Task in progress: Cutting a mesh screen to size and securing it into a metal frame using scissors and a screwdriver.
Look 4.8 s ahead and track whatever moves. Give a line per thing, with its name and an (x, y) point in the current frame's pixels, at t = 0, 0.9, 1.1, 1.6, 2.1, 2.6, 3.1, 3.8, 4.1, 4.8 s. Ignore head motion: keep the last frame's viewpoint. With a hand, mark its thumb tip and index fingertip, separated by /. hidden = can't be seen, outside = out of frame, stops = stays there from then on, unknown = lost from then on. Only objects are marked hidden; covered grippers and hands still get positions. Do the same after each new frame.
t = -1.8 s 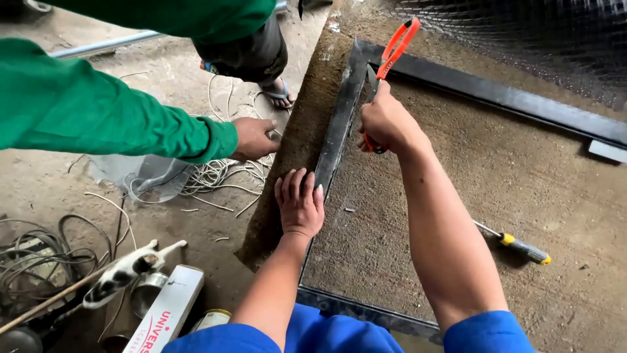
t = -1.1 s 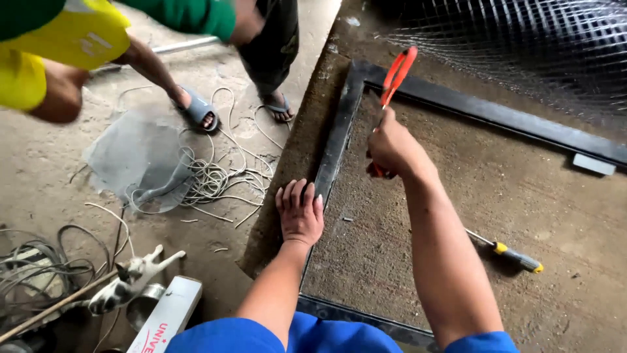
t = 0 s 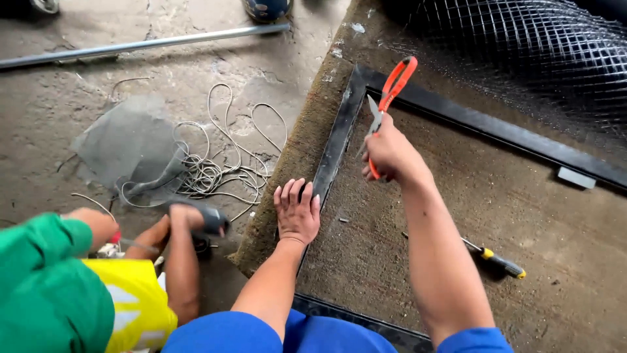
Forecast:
orange-handled scissors: (379, 118) (386, 173) (383, 156) (380, 109) (378, 102) (398, 104) (422, 101) (406, 94) (403, 90) (394, 109)
left hand: (318, 197)/(310, 184) (317, 196)/(310, 182) (317, 196)/(310, 182) (319, 196)/(311, 183) (318, 195)/(311, 182) (320, 194)/(313, 181) (318, 196)/(311, 182) (320, 196)/(313, 182) (320, 194)/(313, 182) (345, 106)/(350, 98)
right hand: (369, 138)/(380, 122) (376, 189)/(385, 171) (371, 164)/(384, 148) (371, 121)/(383, 109) (371, 115)/(386, 104) (395, 126)/(397, 105) (424, 118)/(411, 104) (414, 108)/(398, 97) (409, 104)/(398, 101) (386, 125)/(387, 104)

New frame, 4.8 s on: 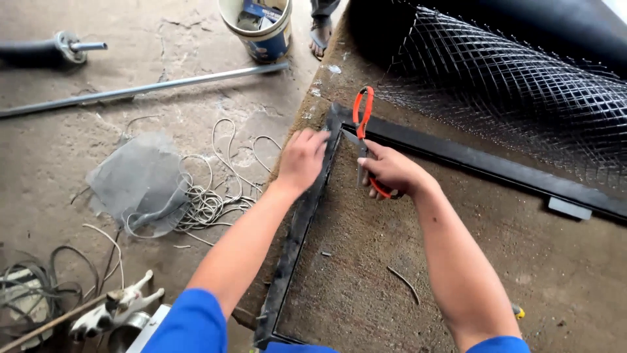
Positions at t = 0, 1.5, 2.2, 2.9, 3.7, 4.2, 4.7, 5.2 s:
orange-handled scissors: (362, 147) (384, 181) (377, 173) (367, 243) stops
yellow and gray screwdriver: (516, 312) (516, 312) (516, 312) (516, 312) (365, 315) (320, 307) (299, 288) (304, 270)
left hand: (324, 144)/(329, 136) (336, 129)/(335, 130) (337, 150)/(330, 132) (292, 196)/(294, 186) (316, 221)/(313, 215) (317, 216)/(315, 211) (321, 199)/(314, 196) (327, 192)/(316, 189)
right hand: (358, 162)/(362, 142) (390, 198)/(377, 193) (386, 185)/(388, 183) (374, 261)/(380, 237) (361, 310)/(363, 299) (310, 295)/(323, 270) (294, 299)/(313, 267) (296, 275)/(316, 254)

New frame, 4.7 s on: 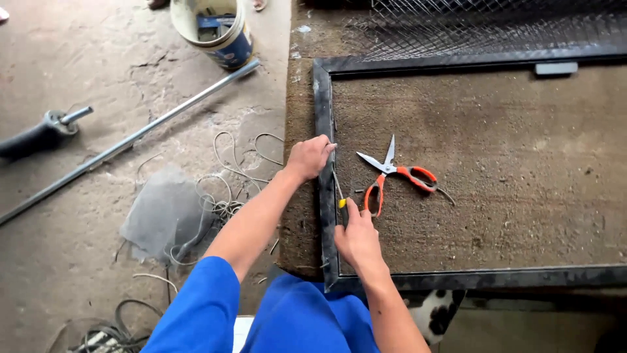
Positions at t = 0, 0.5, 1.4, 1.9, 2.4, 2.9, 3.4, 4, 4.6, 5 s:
yellow and gray screwdriver: (343, 203) (341, 190) (343, 195) (348, 202) (418, 228) (428, 233) stops
left hand: (333, 146)/(325, 149) (335, 139)/(325, 142) (328, 173)/(326, 149) (328, 175)/(325, 150) (331, 177)/(331, 153) (320, 155)/(316, 158) (328, 139)/(318, 138) (341, 163)/(335, 139) (326, 150)/(321, 140) (321, 137)/(320, 139)
right hand: (342, 229)/(349, 201) (337, 208)/(346, 190) (338, 213)/(347, 198) (337, 220)/(346, 202) (401, 243)/(422, 231) (382, 254)/(391, 243) (317, 241)/(326, 226) (311, 197)/(325, 184) (323, 178)/(337, 173) (318, 172)/(336, 166)

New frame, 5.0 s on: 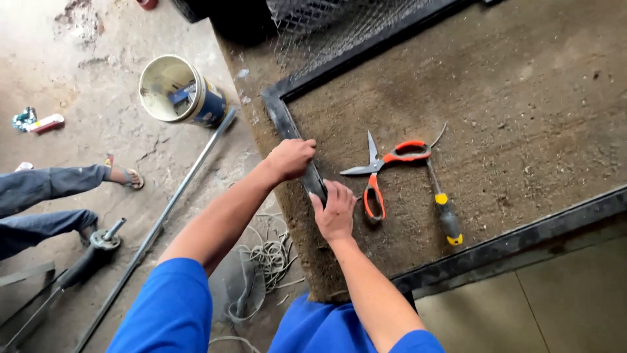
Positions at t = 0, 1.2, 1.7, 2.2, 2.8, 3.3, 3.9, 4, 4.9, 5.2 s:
orange-handled scissors: (375, 167) (375, 167) (375, 167) (375, 167) (375, 167) (378, 171) (381, 177) (384, 178) (362, 194) (359, 192)
short gray rubber strip: hidden hidden hidden (325, 167) (323, 148) (297, 102) (369, 148) stops
left hand: (303, 159)/(304, 160) (314, 206)/(300, 193) (329, 200)/(309, 192) (323, 192)/(309, 192) stops
right hand: (311, 195)/(326, 181) (326, 178)/(322, 172) (321, 141)/(318, 144) (318, 176)/(327, 176) (313, 145)/(314, 149) (278, 99)/(289, 103) (383, 205)/(394, 170) (393, 201)/(397, 178) (375, 211)/(383, 199) (378, 215)/(383, 211)

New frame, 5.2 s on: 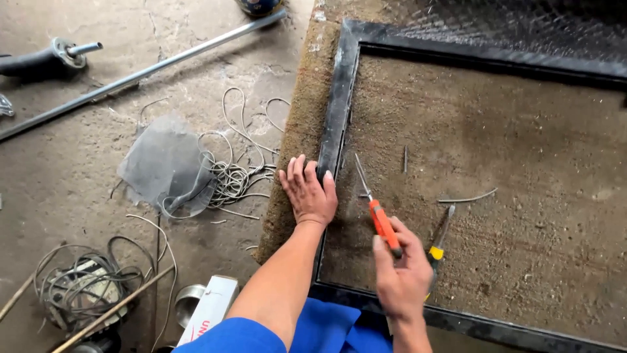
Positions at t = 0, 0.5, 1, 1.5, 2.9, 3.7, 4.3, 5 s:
orange-handled scissors: (373, 203) (374, 198) (355, 196) (347, 184) (344, 177) (337, 176) (337, 181) (346, 187)
right hand: (377, 239)/(385, 239) (370, 185)/(376, 178) (349, 184)/(347, 186) (339, 174)/(345, 179) (329, 172)/(333, 175) (323, 170)/(330, 177) (326, 178)/(326, 181) (331, 184)/(331, 189)

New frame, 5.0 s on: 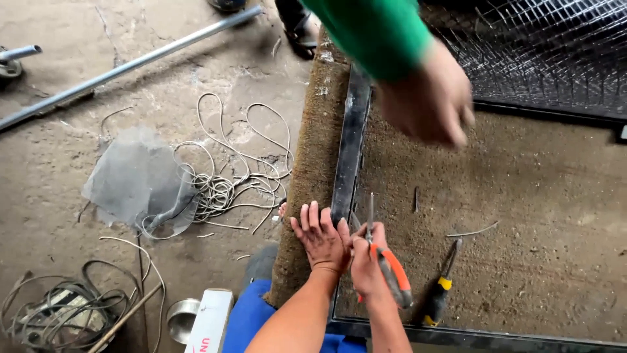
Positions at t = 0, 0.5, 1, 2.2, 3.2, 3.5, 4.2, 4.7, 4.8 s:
orange-handled scissors: (371, 240) (365, 230) (369, 231) (383, 231) (372, 228) (389, 225) (454, 249) stops
left hand: (342, 221)/(326, 209) (342, 219)/(325, 209) (343, 221)/(326, 209) (344, 220)/(329, 211) (339, 217)/(327, 209) (338, 218)/(328, 209) (354, 182)/(352, 185) (352, 183)/(350, 178) (348, 174)/(350, 175)
right hand: (356, 237)/(355, 241) (352, 226)/(353, 227) (354, 223)/(353, 227) (367, 232)/(367, 229) (358, 224)/(355, 222) (381, 204)/(380, 200) (450, 270)/(475, 252) (455, 279)/(475, 264) (455, 277)/(474, 263)

